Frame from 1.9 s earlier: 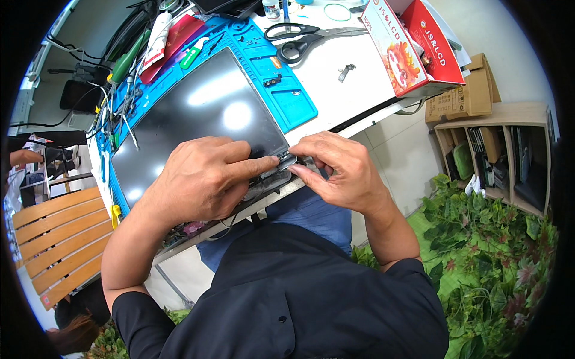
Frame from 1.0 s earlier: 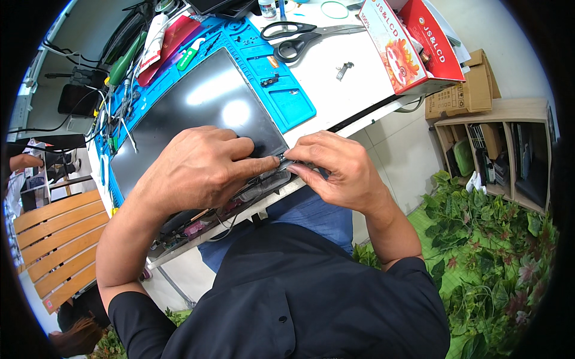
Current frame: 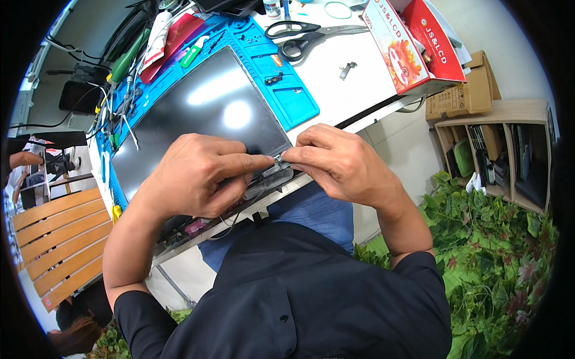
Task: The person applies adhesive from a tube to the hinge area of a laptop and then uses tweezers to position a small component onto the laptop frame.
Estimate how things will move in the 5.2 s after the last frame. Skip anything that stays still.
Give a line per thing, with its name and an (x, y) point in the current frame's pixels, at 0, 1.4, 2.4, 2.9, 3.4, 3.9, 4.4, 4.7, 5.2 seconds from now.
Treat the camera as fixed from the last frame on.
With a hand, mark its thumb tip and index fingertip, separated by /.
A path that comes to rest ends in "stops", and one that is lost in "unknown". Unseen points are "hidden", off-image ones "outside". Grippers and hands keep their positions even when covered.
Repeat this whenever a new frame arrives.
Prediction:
left hand: (238, 177)/(269, 161) (253, 181)/(272, 160) (256, 175)/(269, 159) (260, 175)/(275, 156) (256, 178)/(277, 156) (247, 168)/(259, 159) (258, 175)/(271, 160) stops
right hand: (298, 167)/(287, 155) (297, 165)/(291, 148) (296, 166)/(297, 137) (297, 164)/(300, 136) (297, 163)/(300, 140) (299, 166)/(289, 152) (294, 166)/(298, 153) (293, 167)/(298, 153) (296, 168)/(293, 150)

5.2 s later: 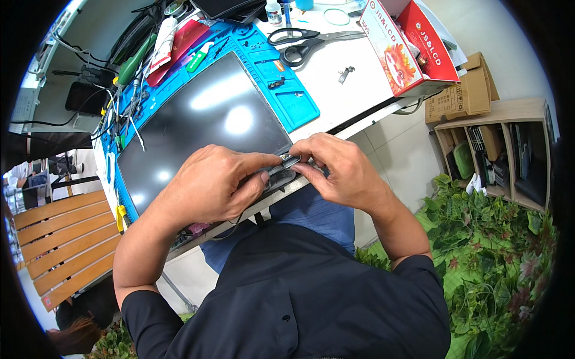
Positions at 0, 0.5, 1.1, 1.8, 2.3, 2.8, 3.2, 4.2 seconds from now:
left hand: (262, 176)/(277, 160) (263, 173)/(275, 160) (258, 164)/(266, 159) (250, 178)/(272, 164) (250, 175)/(272, 163) (253, 174)/(272, 163) (254, 172)/(271, 163) (256, 165)/(269, 161)
right hand: (298, 168)/(296, 151) (299, 173)/(298, 155) (299, 170)/(287, 160) stops

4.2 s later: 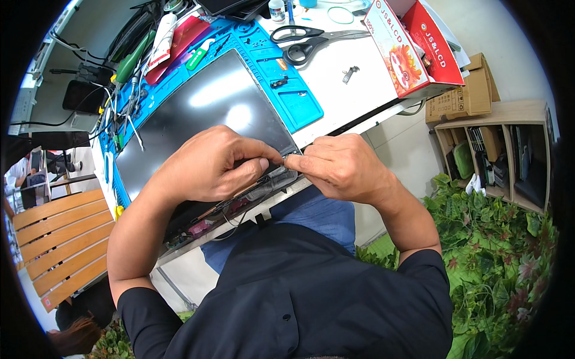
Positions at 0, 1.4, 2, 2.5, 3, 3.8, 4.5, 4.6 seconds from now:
left hand: (257, 166)/(271, 161) (278, 152)/(268, 143) (267, 130)/(250, 127) (176, 166)/(163, 158) (234, 248)/(214, 213) (95, 197)/(96, 194) (139, 100)/(138, 95) (122, 96)/(123, 94)
right hand: (303, 166)/(289, 160) (311, 171)/(292, 162) (311, 170)/(292, 161) (317, 170)/(318, 168) (317, 230)/(331, 230) (346, 166)/(356, 169) (339, 168)/(349, 182) (331, 170)/(332, 173)

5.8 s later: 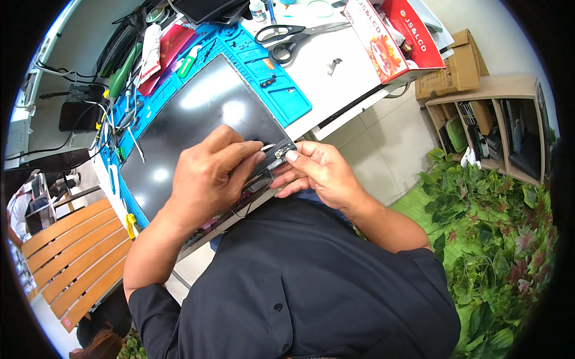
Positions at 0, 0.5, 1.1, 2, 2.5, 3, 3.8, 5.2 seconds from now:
metal tweezers: (265, 148) (273, 152) (274, 152) (276, 153) hidden hidden hidden (277, 149)
left hand: (255, 157)/(258, 146) (264, 159)/(267, 152) (264, 161)/(267, 153) (267, 161)/(271, 153) (266, 161)/(271, 154) (267, 161)/(272, 153) (267, 161)/(271, 152) (263, 164)/(270, 152)

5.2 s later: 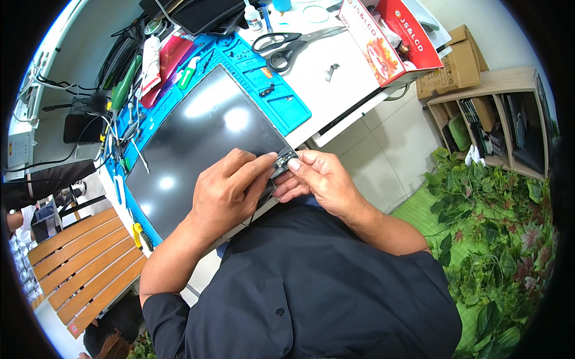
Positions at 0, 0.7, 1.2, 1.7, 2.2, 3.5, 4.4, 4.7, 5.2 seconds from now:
metal tweezers: (278, 157) hidden hidden hidden (273, 164) hidden (272, 161) (270, 166) (271, 167)

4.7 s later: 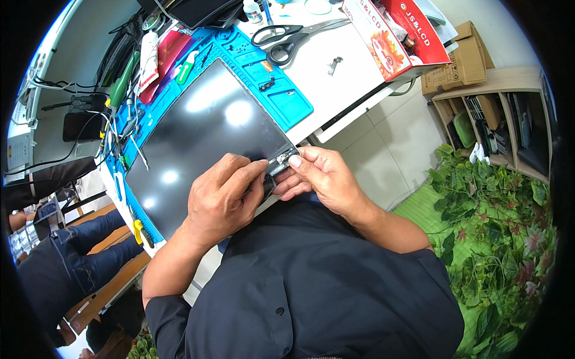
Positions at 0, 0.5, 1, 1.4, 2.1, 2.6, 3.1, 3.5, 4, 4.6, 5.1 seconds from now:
metal tweezers: (270, 162) (272, 164) (270, 162) (273, 163) (275, 162) hidden hidden hidden (274, 161) (256, 85) (254, 84)
left hand: (257, 174)/(262, 163) (259, 176)/(266, 165) (258, 175)/(263, 165) (259, 177)/(266, 166) (260, 177)/(267, 165) (262, 177)/(269, 166) (264, 177)/(270, 166) (265, 178)/(272, 168) (263, 176)/(267, 165) (261, 94)/(253, 83) (262, 91)/(254, 85)
right hand: (291, 155)/(278, 165) (292, 155)/(277, 164) (292, 155)/(278, 164) (288, 155)/(278, 165) (288, 153)/(282, 167) (287, 152)/(284, 166) (288, 152)/(286, 165) (288, 152)/(285, 165) (305, 151)/(291, 164) (332, 166)/(316, 167) (327, 142)/(316, 135)

